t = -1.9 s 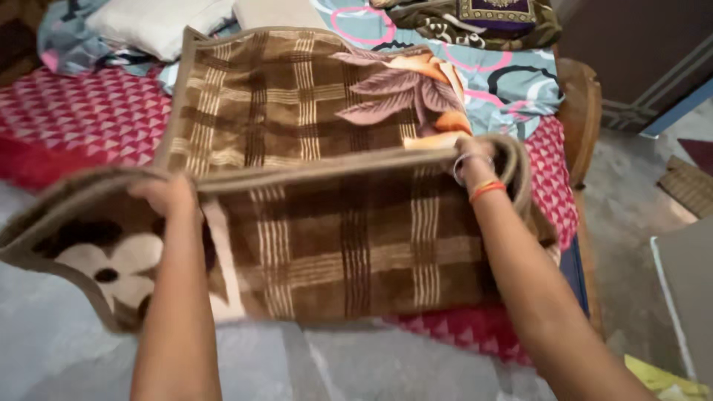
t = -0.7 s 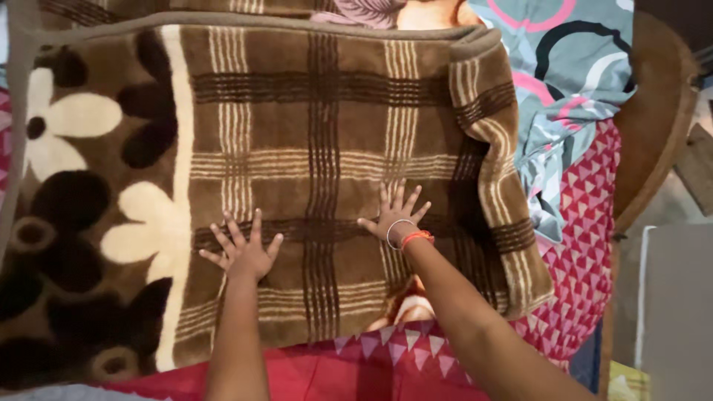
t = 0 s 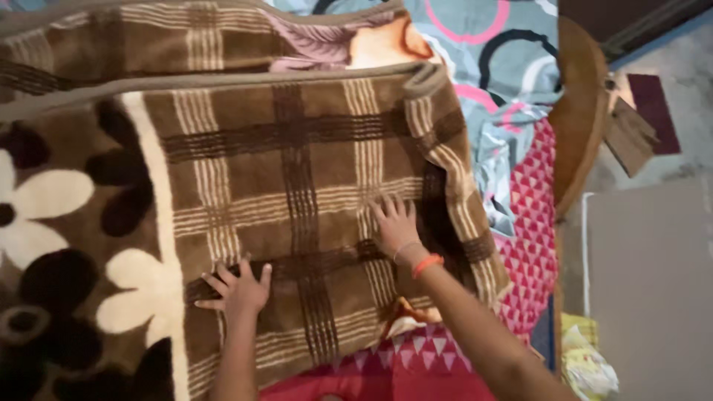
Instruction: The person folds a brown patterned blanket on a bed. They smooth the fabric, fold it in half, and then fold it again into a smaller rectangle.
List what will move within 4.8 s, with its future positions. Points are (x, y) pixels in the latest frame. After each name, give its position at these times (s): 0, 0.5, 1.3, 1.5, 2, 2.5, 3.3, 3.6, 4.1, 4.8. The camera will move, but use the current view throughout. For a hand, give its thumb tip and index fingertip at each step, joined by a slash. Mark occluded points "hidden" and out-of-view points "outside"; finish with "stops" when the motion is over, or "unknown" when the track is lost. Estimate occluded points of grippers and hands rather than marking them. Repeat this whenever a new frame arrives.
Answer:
brown plaid floral blanket: (251, 228) (228, 213) (267, 164) (280, 143) (241, 132) (244, 155) (223, 149) (217, 144) (234, 132) (291, 104)
left hand: (270, 268)/(246, 256) (258, 110)/(232, 57) (213, 77)/(203, 49) (179, 44)/(161, 9) (248, 58)/(233, 28) (262, 83)/(236, 59) (249, 86)/(227, 62) (249, 87)/(224, 68) (240, 56)/(208, 35) (247, 68)/(217, 47)
right hand: (376, 234)/(370, 198) (405, 112)/(427, 68) (398, 68)/(404, 52) (412, 26)/(417, 10) (326, 55)/(340, 33) (336, 68)/(340, 45) (351, 49)/(349, 21) (385, 39)/(406, 36) (393, 5)/(386, 18) (433, 108)/(456, 90)

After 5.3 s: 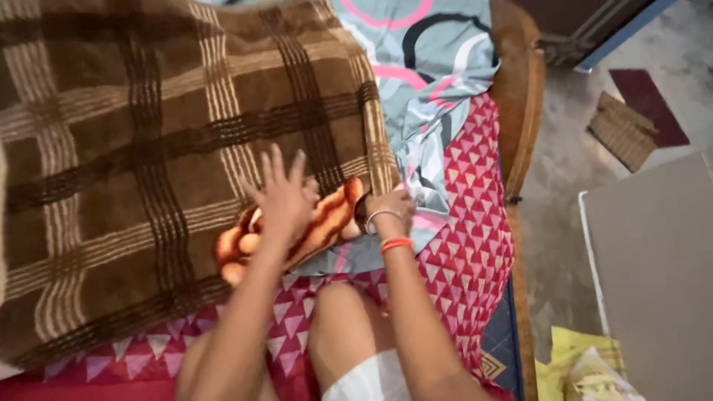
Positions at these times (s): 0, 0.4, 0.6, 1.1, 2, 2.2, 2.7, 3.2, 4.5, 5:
brown plaid floral blanket: (145, 128) (169, 131) (171, 150) (145, 140) (90, 197) (80, 195) (114, 178) (106, 189) (106, 179) (120, 200)
left hand: (313, 183)/(299, 155) (332, 222)/(324, 199) (331, 216)/(324, 195) (281, 216)/(271, 195) outside outside (48, 231)/outside (55, 237)/outside (34, 238)/outside (22, 241)/outside
right hand: (369, 200)/(404, 193) (419, 205)/(416, 208) (395, 212)/(394, 207) (423, 190)/(419, 183) (8, 168)/outside outside outside outside outside outside

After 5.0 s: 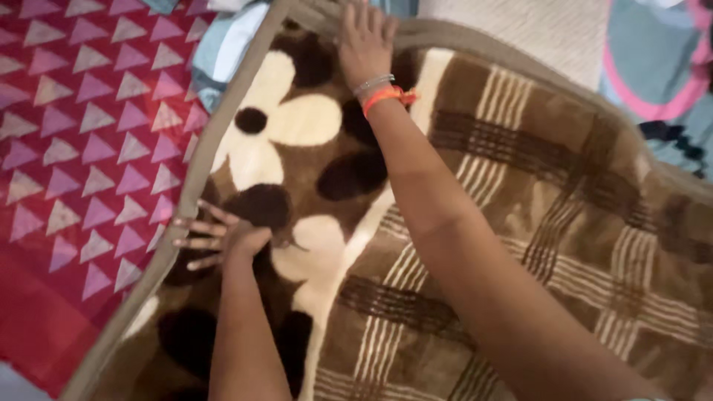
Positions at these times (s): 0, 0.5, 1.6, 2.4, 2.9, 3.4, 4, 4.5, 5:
brown plaid floral blanket: (401, 262) (415, 272) (514, 258) (464, 293) (466, 307) outside hidden hidden outside
left hand: (279, 228)/(191, 203) (210, 287)/(113, 277) (285, 299)/(258, 277) outside/(167, 399) outside/(264, 400) outside unknown
right hand: (336, 32)/outside (385, 304)/(390, 260) (672, 390)/(668, 367) (479, 354)/(507, 331) outside/(582, 393) outside unknown

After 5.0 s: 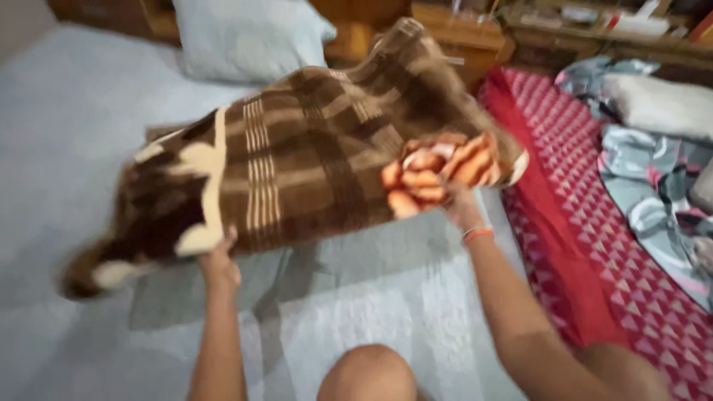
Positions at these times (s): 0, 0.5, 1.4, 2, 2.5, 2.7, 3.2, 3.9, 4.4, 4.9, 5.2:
brown plaid floral blanket: (306, 162) (341, 207) (356, 214) (349, 203) (359, 189) (353, 189) (360, 175) (372, 210) (396, 225) (394, 248) (400, 260)
left hand: (227, 228)/(207, 222) (211, 270)/(208, 261) (398, 219)/(393, 197) (379, 210)/(370, 202) (384, 151)/(375, 141) (382, 152)/(372, 143) (374, 155)/(374, 143) (427, 218)/(420, 211) (419, 197)/(411, 182) (422, 200)/(413, 188) (424, 192)/(419, 187)
right hand: (442, 176)/(438, 172) (509, 248)/(517, 248) (416, 210)/(415, 192) (421, 184)/(424, 169) (426, 184)/(430, 173) (435, 158)/(451, 156) (454, 160)/(452, 157) (466, 196)/(474, 199) (493, 209)/(500, 204) (465, 184)/(465, 174) (436, 200)/(439, 189)

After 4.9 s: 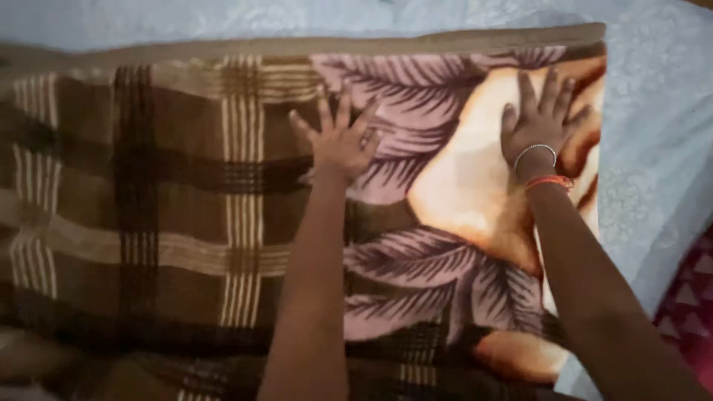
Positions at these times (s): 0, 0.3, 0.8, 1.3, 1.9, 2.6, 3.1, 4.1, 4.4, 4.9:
brown plaid floral blanket: (267, 251) (276, 271) (299, 276) (255, 263) (236, 272) (296, 221) (219, 190) (287, 139) (279, 120) (269, 87)
left hand: (382, 138)/(375, 102) (380, 131)/(379, 111) (150, 105)/(117, 70) (261, 172)/(239, 135) (302, 265)/(289, 236) (207, 294)/(225, 280) (110, 175)/(49, 176) (325, 45)/outside outside outside
right hand: (506, 111)/(526, 77) (412, 144)/(434, 114) (471, 158)/(495, 118) (368, 104)/(371, 65) (333, 300)/(338, 260) (570, 260)/(607, 248) (579, 106)/(584, 95) outside outside outside

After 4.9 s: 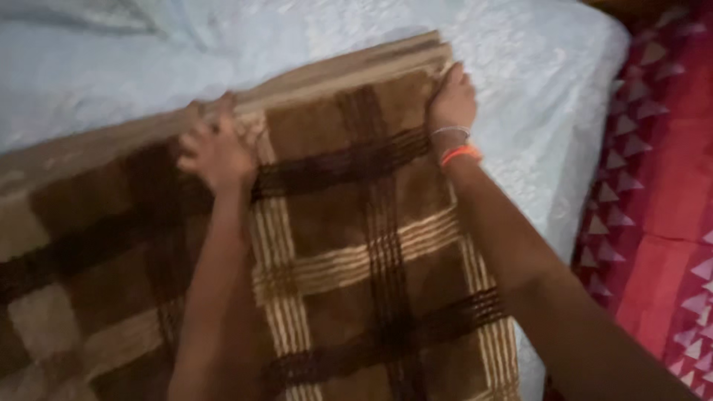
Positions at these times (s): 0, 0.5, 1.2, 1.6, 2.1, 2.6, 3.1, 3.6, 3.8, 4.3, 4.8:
brown plaid floral blanket: (189, 301) (235, 300) (233, 315) (253, 310) (204, 387) (182, 355) (140, 397) (208, 364) (199, 348) (267, 354) (353, 373)
left hand: (265, 125)/(233, 96) (245, 129)/(242, 107) outside outside outside outside outside outside outside (344, 357)/(343, 303) outside/(453, 366)
right hand: (436, 80)/(459, 68) (311, 159)/(343, 114) (94, 231)/(68, 202) (26, 248)/outside (50, 268)/outside outside outside (60, 277)/(25, 236) (138, 293)/(124, 250) (453, 318)/(455, 285) (530, 351)/(573, 328)

